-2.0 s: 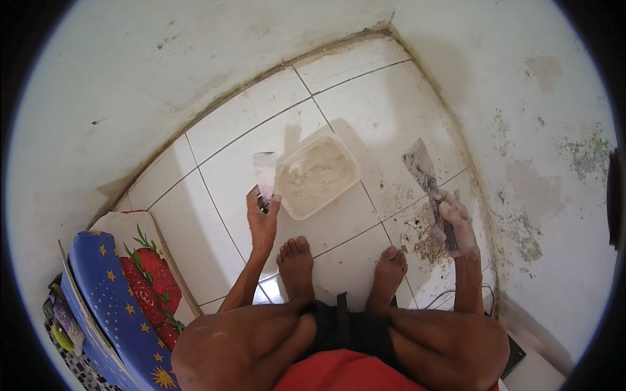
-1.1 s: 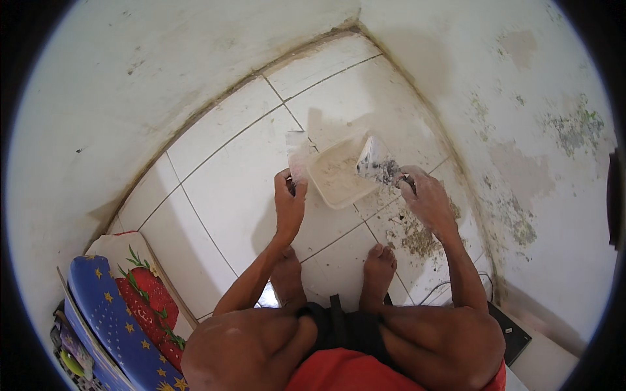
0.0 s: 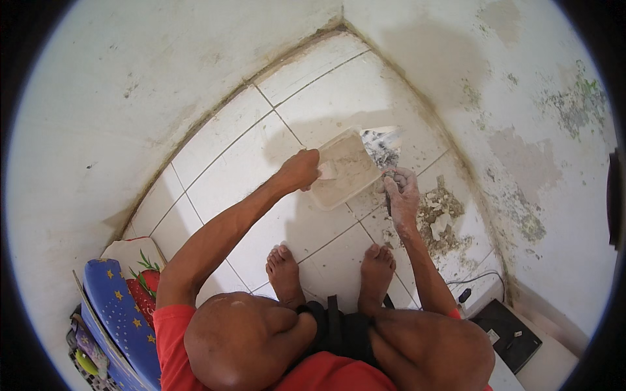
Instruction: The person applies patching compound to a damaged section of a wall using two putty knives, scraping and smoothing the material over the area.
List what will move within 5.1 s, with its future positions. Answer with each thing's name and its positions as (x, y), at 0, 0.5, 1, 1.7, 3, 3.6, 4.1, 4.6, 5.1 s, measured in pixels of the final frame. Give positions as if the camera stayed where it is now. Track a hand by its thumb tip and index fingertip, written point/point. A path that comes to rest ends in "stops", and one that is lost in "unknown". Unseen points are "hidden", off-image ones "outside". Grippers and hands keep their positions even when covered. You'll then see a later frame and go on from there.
narrow putty knife with black handle: (321, 171) (330, 186) (329, 208) (351, 216) (366, 159) (366, 159) (376, 161) (360, 177) (391, 161)
wide metal putty knife: (386, 162) (378, 164) (340, 167) (323, 167) (293, 167) (294, 165) (298, 167) (293, 166) (307, 173)
left hand: (317, 173)/(310, 171) (337, 176)/(337, 182) (344, 179)/(348, 188) (324, 182)/(333, 179) (292, 183)/(302, 180) (296, 183)/(306, 181) (298, 185)/(307, 183) (293, 183)/(304, 179) (291, 193)/(301, 192)
right hand: (387, 181)/(391, 173) (381, 187)/(384, 174) (354, 195)/(350, 189) (349, 197)/(340, 202) (373, 174)/(376, 173) (383, 175)/(383, 171) (386, 175)/(388, 175) (378, 183)/(382, 186) (420, 175)/(417, 171)

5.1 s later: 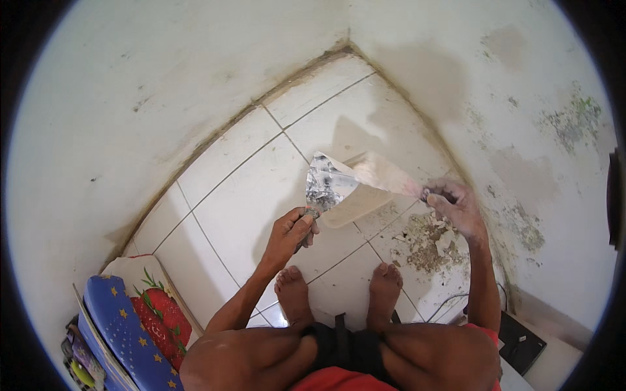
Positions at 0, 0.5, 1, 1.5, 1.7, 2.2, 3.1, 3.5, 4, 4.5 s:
narrow putty knife with black handle: (403, 184) (410, 180) (428, 173) (407, 191) (404, 185) (431, 186) (408, 206) (414, 201) (582, 178) hidden
wide metal putty knife: (322, 195) (338, 210) (340, 208) (331, 209) (339, 214) (324, 196) (340, 200) (337, 201) (341, 196) (334, 195)
left hand: (307, 215)/(316, 214) (313, 230)/(322, 236) (315, 227)/(324, 232) (307, 230)/(317, 235) (310, 229)/(319, 235) (308, 223)/(317, 220) (330, 223)/(333, 198) (328, 223)/(329, 201) (333, 220)/(339, 214) (325, 213)/(331, 211)
right hand: (431, 197)/(428, 193) (442, 184)/(440, 176) (442, 190)/(450, 174) (432, 192)/(432, 185) (428, 192)/(422, 178) (449, 206)/(443, 199) (434, 225)/(427, 214) (433, 230)/(432, 211) (572, 223)/(587, 202) unknown

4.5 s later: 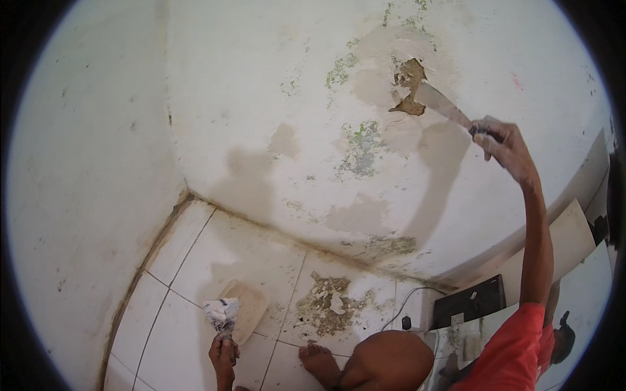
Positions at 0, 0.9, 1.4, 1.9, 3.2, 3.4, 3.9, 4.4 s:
narrow putty knife with black handle: (456, 115) (456, 88) (463, 80) (474, 74) (448, 95) (459, 103) (449, 102) (444, 111)
right hand: (477, 137)/(471, 135) (484, 96)/(490, 98) (487, 92)/(494, 95) (493, 91)/(498, 94) (467, 113)/(470, 106) (478, 120)/(480, 115) (462, 122)/(469, 117) (461, 130)/(467, 124)

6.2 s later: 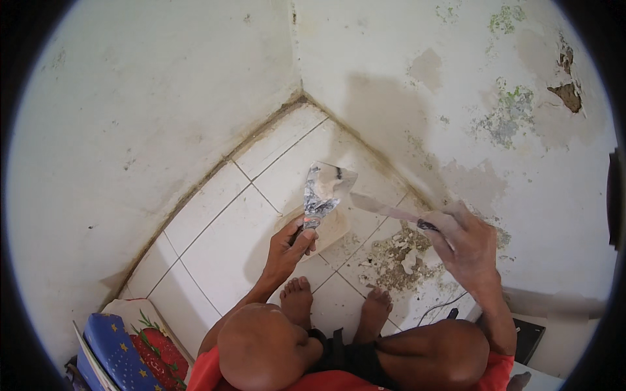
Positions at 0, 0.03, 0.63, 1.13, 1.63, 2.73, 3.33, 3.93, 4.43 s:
narrow putty knife with black handle: (396, 213) (393, 215) (456, 195) (563, 162) (562, 133) (569, 139) (534, 124) (559, 178) (583, 119)
wide metal putty knife: (318, 203) (320, 202) (339, 171) (315, 227) (309, 229) (310, 233) (294, 234) (294, 233) (304, 235)
left hand: (310, 232)/(314, 220) (315, 231)/(317, 218) (314, 194)/(320, 161) (307, 242)/(309, 224) (298, 251)/(298, 237) (299, 256)/(300, 241) (286, 257)/(286, 244) (288, 256)/(286, 244) (297, 256)/(295, 245)
right hand: (436, 231)/(436, 217) (433, 231)/(431, 217) (495, 231)/(499, 227) (564, 200)/(576, 194) (566, 167)/(569, 163) (571, 177)/(578, 167) (520, 151)/(530, 137) (552, 209)/(563, 192) (595, 156)/(597, 137)

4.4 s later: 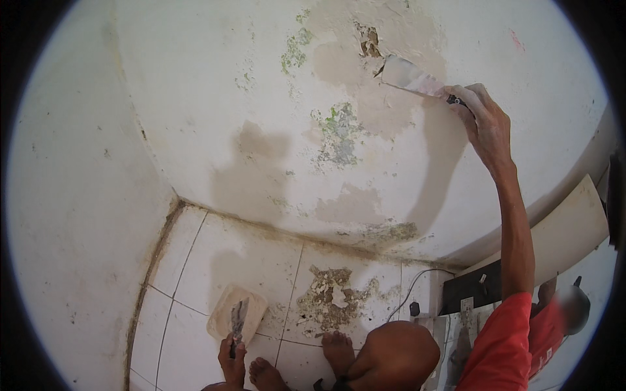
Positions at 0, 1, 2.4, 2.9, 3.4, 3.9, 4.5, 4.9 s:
narrow putty knife with black handle: (426, 85) (434, 105) (314, 277) (311, 290) (296, 294) (293, 297) (297, 292) (276, 300)
wide metal putty knife: (237, 325) (235, 324) (257, 319) (260, 321) (235, 297) (246, 310) (229, 294) (240, 291)
left hand: (241, 344)/(235, 336) (239, 345)/(232, 337) (239, 338)/(249, 327) (241, 338)/(248, 338) (232, 321)/(234, 309) (242, 331)/(237, 311) (231, 318)/(229, 309) (247, 315)/(242, 304)
right hand: (456, 108)/(451, 90) (431, 139)/(436, 120) (333, 274)/(324, 268) (322, 281)/(322, 289) (316, 302)/(313, 300) (310, 303)/(309, 305) (316, 299)/(312, 303) (290, 311)/(288, 318)

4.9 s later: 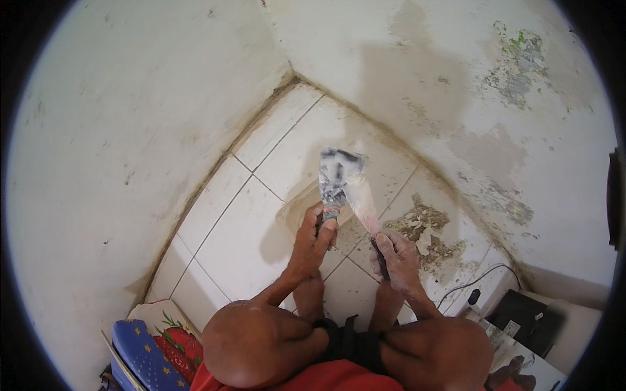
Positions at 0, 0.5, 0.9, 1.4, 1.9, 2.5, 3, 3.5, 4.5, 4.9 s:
narrow putty knife with black handle: (369, 217) (368, 203) (397, 186) hidden hidden hidden hidden hidden (481, 212) (372, 209)
wide metal putty knife: (335, 191) (343, 207) (356, 200) (326, 222) (329, 225) (321, 224) (320, 223) (318, 221) (287, 228) (279, 232)
left hand: (330, 221)/(331, 206) (337, 233)/(335, 214) (341, 231)/(340, 211) (318, 246)/(316, 233) (321, 248)/(318, 233) (316, 247)/(316, 234) (316, 246)/(313, 233) (317, 253)/(314, 235) (276, 251)/(273, 237) (265, 245)/(268, 237)
right hand: (379, 236)/(371, 242) (384, 221)/(375, 227) (415, 208)/(406, 208) unknown

